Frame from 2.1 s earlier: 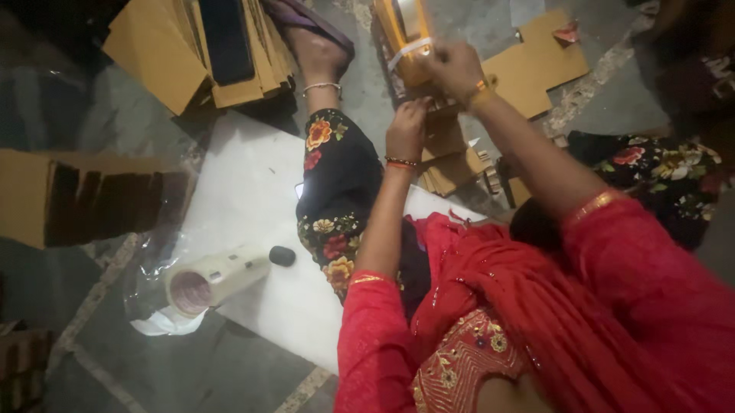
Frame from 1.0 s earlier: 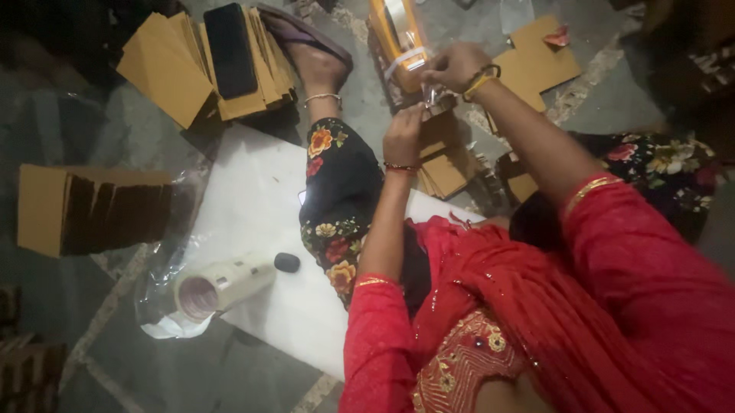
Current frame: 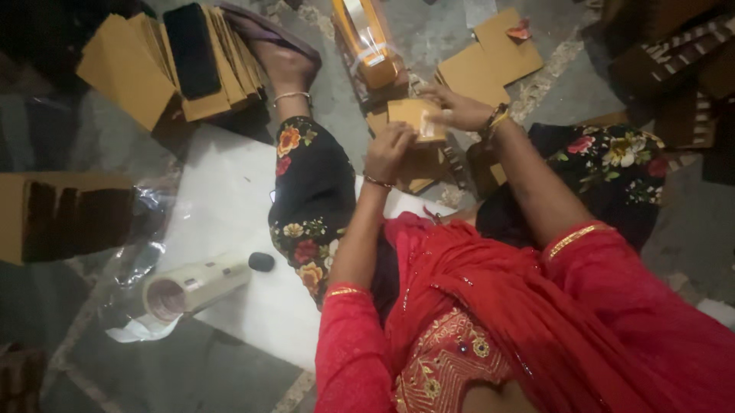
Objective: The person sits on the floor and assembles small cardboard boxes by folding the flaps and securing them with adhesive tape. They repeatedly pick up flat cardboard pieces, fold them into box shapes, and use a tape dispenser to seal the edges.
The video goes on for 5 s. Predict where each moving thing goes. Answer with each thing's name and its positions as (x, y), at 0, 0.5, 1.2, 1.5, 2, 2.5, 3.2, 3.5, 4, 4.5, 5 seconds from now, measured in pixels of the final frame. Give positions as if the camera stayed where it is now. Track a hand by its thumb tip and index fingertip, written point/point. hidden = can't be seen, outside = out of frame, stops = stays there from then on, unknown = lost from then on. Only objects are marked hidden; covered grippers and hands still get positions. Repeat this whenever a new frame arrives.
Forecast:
folded honeycomb cardboard piece: (416, 124) (406, 105) (417, 123) (420, 118) (424, 116) (422, 120) (421, 128) (417, 121) (420, 124) (426, 114) (424, 122)
left hand: (409, 141)/(414, 131) (383, 133)/(371, 126) (400, 133)/(402, 112) (400, 126)/(402, 105) (403, 121)/(409, 102) (401, 122)/(409, 102) (407, 136)/(406, 102) (405, 133)/(402, 112) (411, 128)/(405, 108) (412, 130)/(406, 106) (416, 144)/(410, 118)
right hand: (428, 118)/(423, 94) (439, 109)/(435, 94) (421, 110)/(415, 93) (395, 48)/(401, 48) (436, 112)/(442, 112) (409, 80)/(422, 79) (427, 137)/(419, 109) (423, 115)/(422, 95) (422, 105)/(422, 115) (426, 117)/(431, 91) (420, 105)/(419, 103)

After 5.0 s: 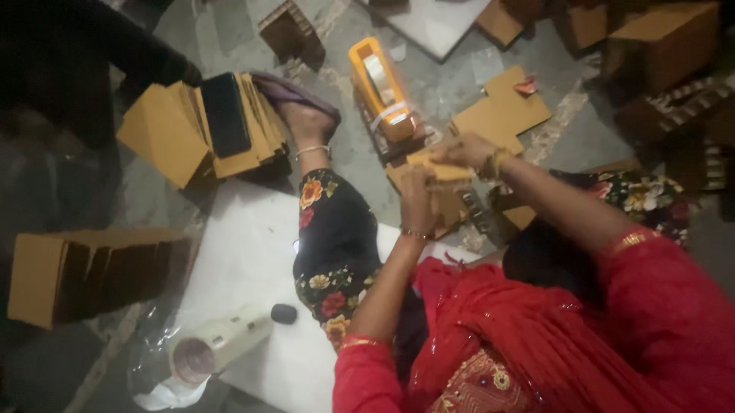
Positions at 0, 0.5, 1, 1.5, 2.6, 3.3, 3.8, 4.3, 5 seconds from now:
folded honeycomb cardboard piece: (440, 172) (415, 171) (457, 135) hidden hidden hidden hidden hidden hidden
folded honeycomb cardboard piece: hidden outside outside outside (437, 173) (436, 175) (441, 169) (434, 173) (436, 165)
flat brown cardboard sheet: (486, 126) (486, 126) (486, 126) (486, 126) (486, 126) (486, 126) (486, 126) (487, 117) (484, 94)
flat brown cardboard sheet: hidden hidden hidden (415, 178) (424, 148) hidden hidden hidden hidden
left hand: (433, 191)/(427, 169) (396, 191)/(389, 172) (437, 193)/(421, 168) (432, 201)/(414, 169) (415, 163)/(398, 137) (430, 185)/(421, 167) (415, 177)/(421, 154) stops
right hand: (436, 158)/(435, 155) (439, 171)/(433, 150) (479, 106)/(478, 96) (510, 26)/(517, 11) (451, 171)/(441, 163) (438, 172)/(424, 154) (494, 134)/(512, 90) (504, 119)/(512, 105) (479, 136)/(495, 110)

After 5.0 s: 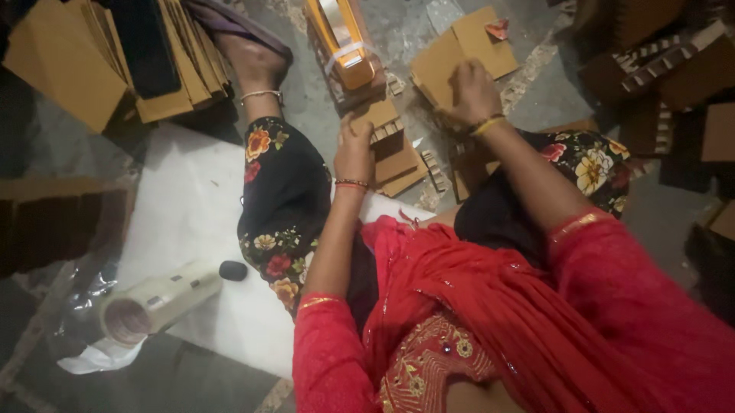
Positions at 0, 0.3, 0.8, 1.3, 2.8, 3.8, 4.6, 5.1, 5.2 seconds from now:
folded honeycomb cardboard piece: (388, 147) (388, 151) (392, 140) (405, 150) (395, 130) (380, 94) (381, 122) (385, 131) (389, 137)
flat brown cardboard sheet: (442, 75) (399, 150) (393, 146) hidden hidden hidden hidden hidden hidden
left hand: (365, 148)/(370, 129) (374, 138)/(379, 124) (380, 150)/(383, 126) (381, 158)/(378, 120) (371, 138)/(373, 115) (356, 117)/(347, 97) (367, 131)/(358, 96) (370, 138)/(375, 117) (371, 134)/(378, 115)
right hand: (436, 109)/(453, 79) (407, 176)/(417, 147) (402, 154)/(406, 140) (418, 145)/(405, 129) (405, 126)/(419, 109) (404, 76)/(391, 77) (384, 114)/(374, 97) (373, 87)/(380, 93) (394, 121)/(398, 128)

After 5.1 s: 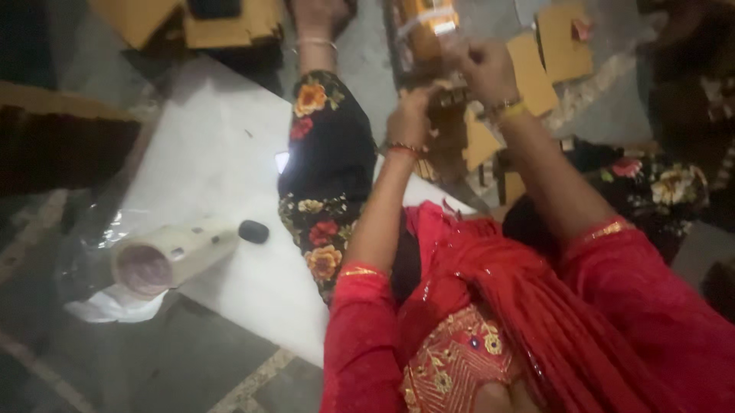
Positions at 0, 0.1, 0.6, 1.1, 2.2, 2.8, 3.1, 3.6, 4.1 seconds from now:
folded honeycomb cardboard piece: (443, 109) (446, 117) (459, 110) (455, 110) (439, 106) (457, 102) (452, 108) (449, 105) (452, 147)
left hand: (425, 112)/(440, 91) (428, 108)/(443, 89) (431, 108)/(448, 95) (434, 117)/(451, 101) (425, 107)/(426, 83) (439, 102)/(443, 80) (434, 106)/(438, 84) (438, 116)/(445, 96) (424, 114)/(435, 109)
right hand: (452, 57)/(454, 66) (462, 100)/(462, 109) (457, 99)/(467, 70) (449, 90)/(444, 73) (448, 15)/(452, 8) (461, 103)/(469, 109) (454, 88)/(460, 65) (455, 94)/(460, 85) (481, 148)/(475, 117)

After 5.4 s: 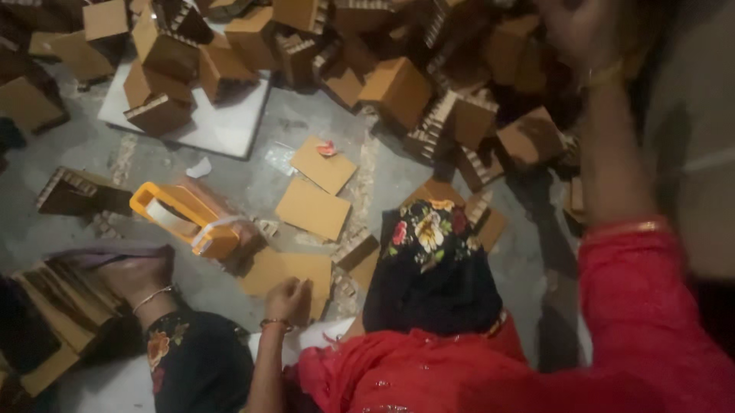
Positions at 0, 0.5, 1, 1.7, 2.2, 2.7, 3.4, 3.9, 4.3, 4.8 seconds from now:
folded honeycomb cardboard piece: hidden hidden hidden (314, 263) (314, 263) (314, 263) (301, 282) (307, 318) (296, 329) (306, 304)
flat brown cardboard sheet: hidden hidden hidden hidden hidden (302, 264) (302, 264) (311, 254) (312, 252) hidden
folded honeycomb cardboard piece: hidden hidden hidden (314, 199) (314, 199) (314, 199) (314, 199) (314, 199) (314, 199) (291, 200)
left hand: (307, 282)/(300, 289) (319, 282)/(317, 298) (319, 268)/(318, 283) (314, 269)/(323, 270) (332, 262)/(339, 266) (299, 242)/(328, 227) (295, 269)/(289, 268) (305, 263)/(286, 252) (305, 255)/(296, 247) (327, 281)/(322, 261)

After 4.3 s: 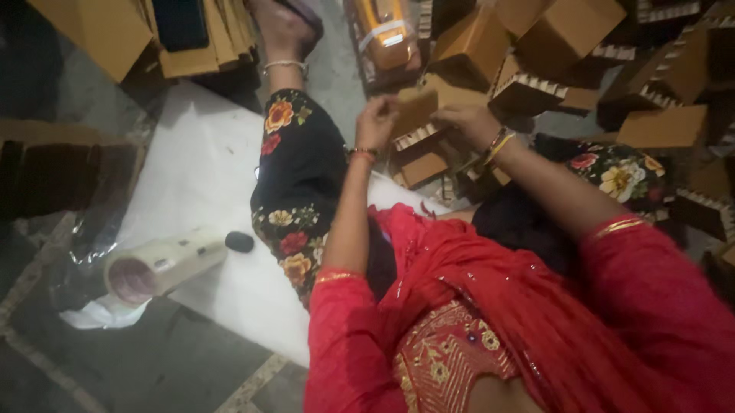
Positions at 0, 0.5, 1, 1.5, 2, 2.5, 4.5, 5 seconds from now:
folded honeycomb cardboard piece: (418, 151) (426, 139) (423, 139) (423, 149) (415, 137) (426, 138) (401, 115) (377, 103)
flat brown cardboard sheet: hidden (453, 95) (453, 95) (473, 87) (433, 138) (432, 138) hidden hidden
folded honeycomb cardboard piece: (469, 53) (462, 33) outside outside outside outside hidden hidden
folded honeycomb cardboard piece: hidden hidden hidden hidden hidden hidden outside (492, 139)
left hand: (395, 112)/(392, 100) (403, 148)/(411, 127) (405, 148)/(413, 128) (404, 147)/(412, 128) (410, 133)/(413, 109) (419, 149)/(422, 113) (395, 137)/(390, 126) (370, 113)/(362, 105)
right hand: (443, 128)/(432, 120) (450, 76)/(462, 19) (459, 44)/outside (468, 87)/(495, 24) (456, 141)/(449, 129) (428, 138)/(441, 113) outside (508, 111)/(501, 88)

